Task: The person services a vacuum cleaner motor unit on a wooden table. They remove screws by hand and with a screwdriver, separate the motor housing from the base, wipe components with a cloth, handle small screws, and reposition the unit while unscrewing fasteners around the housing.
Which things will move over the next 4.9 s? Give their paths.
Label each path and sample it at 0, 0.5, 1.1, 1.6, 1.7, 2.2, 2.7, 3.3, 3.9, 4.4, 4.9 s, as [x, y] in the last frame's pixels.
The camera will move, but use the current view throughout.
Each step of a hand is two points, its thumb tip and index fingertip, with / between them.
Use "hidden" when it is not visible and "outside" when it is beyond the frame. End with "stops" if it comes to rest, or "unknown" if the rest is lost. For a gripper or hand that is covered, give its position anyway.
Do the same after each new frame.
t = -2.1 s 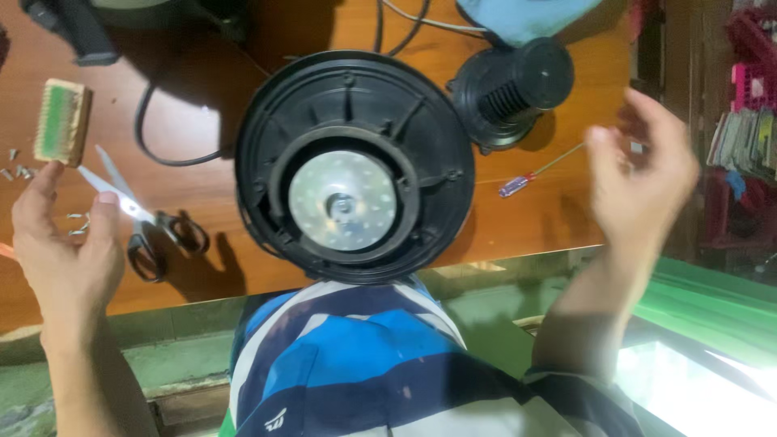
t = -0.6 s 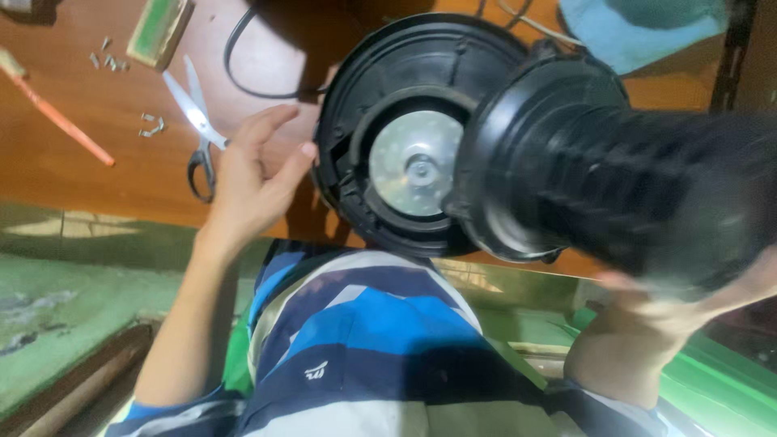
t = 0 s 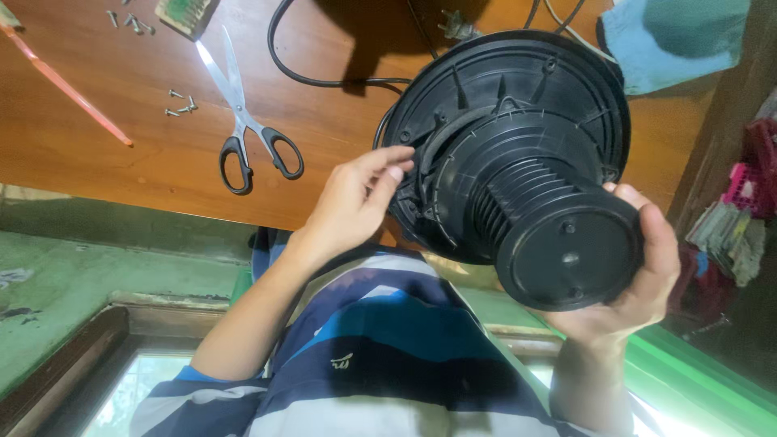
black ribbed cylindrical filter cage: [537, 209] [518, 197] [506, 196] [505, 194] [506, 195] [507, 187] [465, 213] [480, 210] [492, 202] [494, 201] [511, 206]
left hand: [397, 171]/[407, 150] [418, 198]/[418, 178] [417, 152]/[419, 136] [437, 126]/[436, 121] [438, 124]/[437, 119] [444, 122]/[442, 115] [426, 121]/[426, 114] [409, 112]/[406, 112] [403, 114]/[399, 114] [398, 116]/[395, 124] [409, 113]/[407, 113]
right hand: [514, 262]/[654, 210] [477, 266]/[626, 218] [462, 274]/[607, 220] [448, 277]/[606, 239] [447, 280]/[604, 242] [445, 292]/[583, 243] [505, 254]/[526, 235] [492, 243]/[516, 232] [498, 246]/[511, 229] [498, 242]/[503, 233] [504, 243]/[509, 234]

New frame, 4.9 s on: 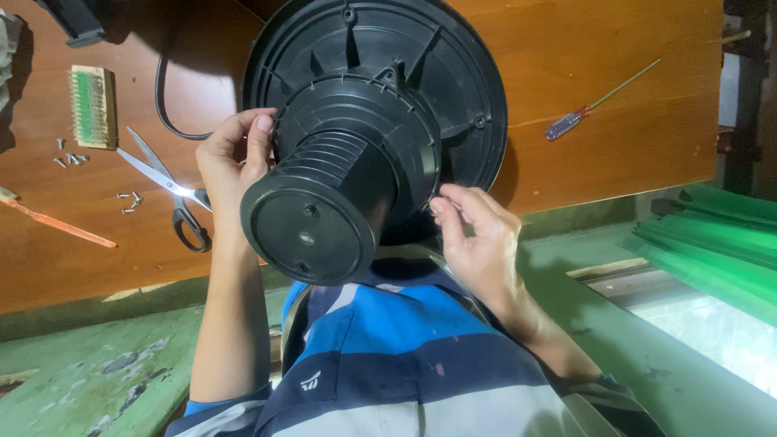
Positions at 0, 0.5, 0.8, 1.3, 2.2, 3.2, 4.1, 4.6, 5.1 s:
black ribbed cylindrical filter cage: [336, 177] [334, 175] [330, 177] [342, 177] [364, 155] stops
orange toothbrush: [51, 221] [51, 221] [51, 221] [51, 221] [51, 221] outside [449, 89] [408, 73] [529, 64]
left hand: [268, 112]/[276, 111] [267, 113]/[275, 114] [266, 118]/[273, 115] [273, 127]/[280, 124] [222, 132]/[221, 114] [299, 207]/[269, 155] [404, 275]/[440, 215] stops
right hand: [438, 199]/[441, 188] [460, 202]/[454, 184] [439, 207]/[444, 189] [451, 201]/[451, 186] [517, 121]/[519, 104] [268, 109]/[270, 99] [504, 86]/[446, 64] [423, 80]/[361, 55] [554, 81]/[532, 44]

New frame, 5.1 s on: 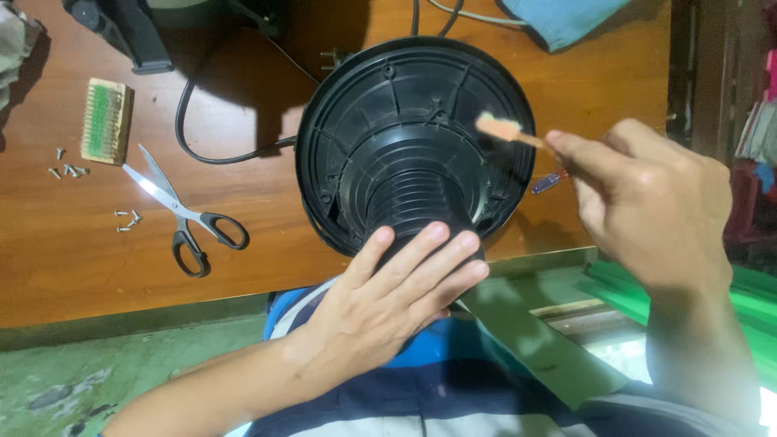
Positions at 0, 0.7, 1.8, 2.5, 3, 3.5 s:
orange toothbrush: [540, 143] [522, 209] [521, 154] hidden hidden hidden
left hand: [439, 306]/[479, 257] [433, 307]/[463, 262] [208, 259]/[170, 224] [6, 91]/outside unknown
right hand: [568, 162]/[553, 134] [553, 230]/[545, 206] [517, 123]/[518, 99] [544, 232]/[553, 215] [550, 292]/[553, 279] [406, 435]/[407, 427]

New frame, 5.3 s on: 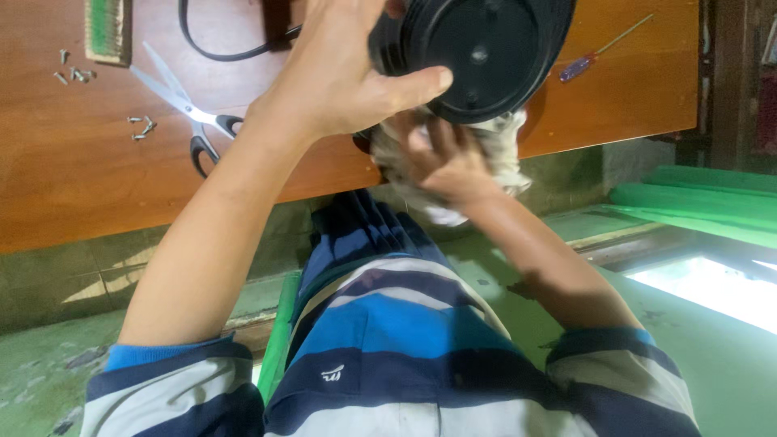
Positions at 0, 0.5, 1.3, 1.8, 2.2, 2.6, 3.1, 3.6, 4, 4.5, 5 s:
black ribbed cylindrical filter cage: [467, 42] [455, 55] [461, 44] [468, 36] [467, 29] [470, 21] [471, 17] [475, 14] outside stops
white patterned cloth: [461, 160] [504, 137] [502, 135] [540, 106] [490, 136] [532, 92] [575, 61] [590, 57] [566, 96] outside outside
left hand: [431, 81]/[413, 5] [418, 87]/[408, 7] [423, 88]/outside [424, 90]/[413, 3] [428, 88]/outside [434, 83]/outside [437, 77]/outside [439, 75]/outside [453, 77]/[393, 13] [471, 62]/[437, 99] [481, 78]/[439, 115]
right hand: [390, 138]/[404, 98] [506, 111]/[515, 75] [500, 113]/[496, 86] [518, 66]/[520, 41] [452, 149]/[461, 119] [501, 62]/[515, 21] [516, 9]/outside [548, 12]/outside [612, 52]/[587, 20] outside outside

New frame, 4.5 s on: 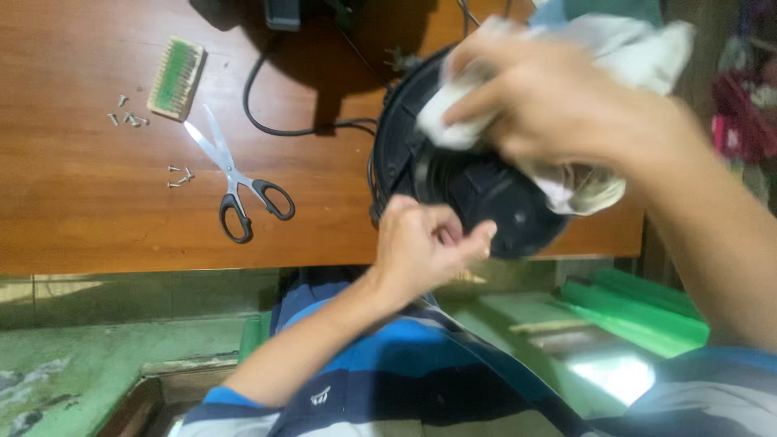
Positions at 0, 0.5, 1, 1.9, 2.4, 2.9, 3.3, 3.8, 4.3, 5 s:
white patterned cloth: [571, 103] [570, 69] [574, 86] [500, 47] [538, 50] [425, 94] [279, 152] outside outside [147, 254]
left hand: [490, 231]/[457, 242] [493, 239]/[456, 254] [492, 237]/[456, 254] [494, 233]/[458, 254] [479, 232]/[448, 255] [449, 212]/[427, 222] [290, 156]/[289, 131] outside [57, 180]/[9, 137] [219, 209]/[187, 183]
right hand: [509, 130]/[459, 127] [504, 106]/[474, 124] [538, 99]/[493, 118] [460, 131]/[425, 151] [473, 89]/[427, 95] unknown

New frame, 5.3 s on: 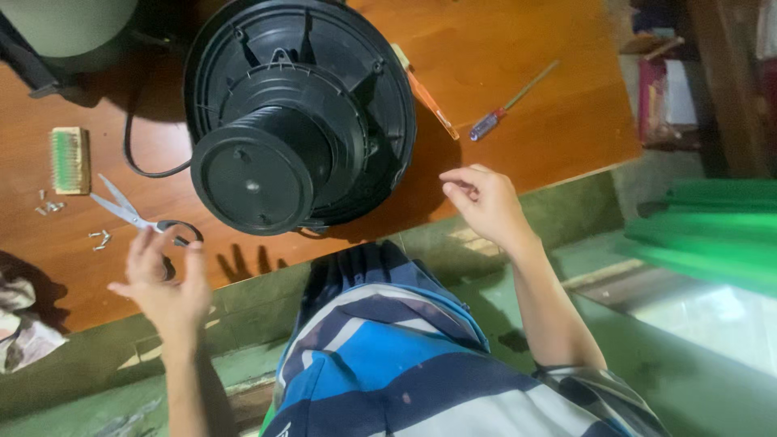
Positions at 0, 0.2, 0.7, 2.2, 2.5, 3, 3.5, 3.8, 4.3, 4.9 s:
screwdriver with purple and red handle: [511, 104] [511, 104] [511, 104] [511, 104] [511, 104] [511, 104] [499, 115] [489, 96] [291, 199] [184, 228]
left hand: [198, 242]/[172, 225] [217, 243]/[192, 227] [207, 261]/[187, 253] [109, 249]/[101, 240] [126, 260]/[115, 245] [225, 255]/[214, 240] [242, 262]/[230, 253] [229, 252]/[219, 237] [175, 259]/[167, 246] [109, 275]/[101, 265]
right hand: [445, 190]/[441, 179] [432, 181]/[428, 171] [335, 264]/[327, 258] [100, 238]/[99, 227] [88, 292]/[73, 273] [512, 156]/[511, 152] [469, 109]/[486, 127] [474, 103]/[473, 117] [292, 240]/[282, 207] [209, 245]/[183, 228]

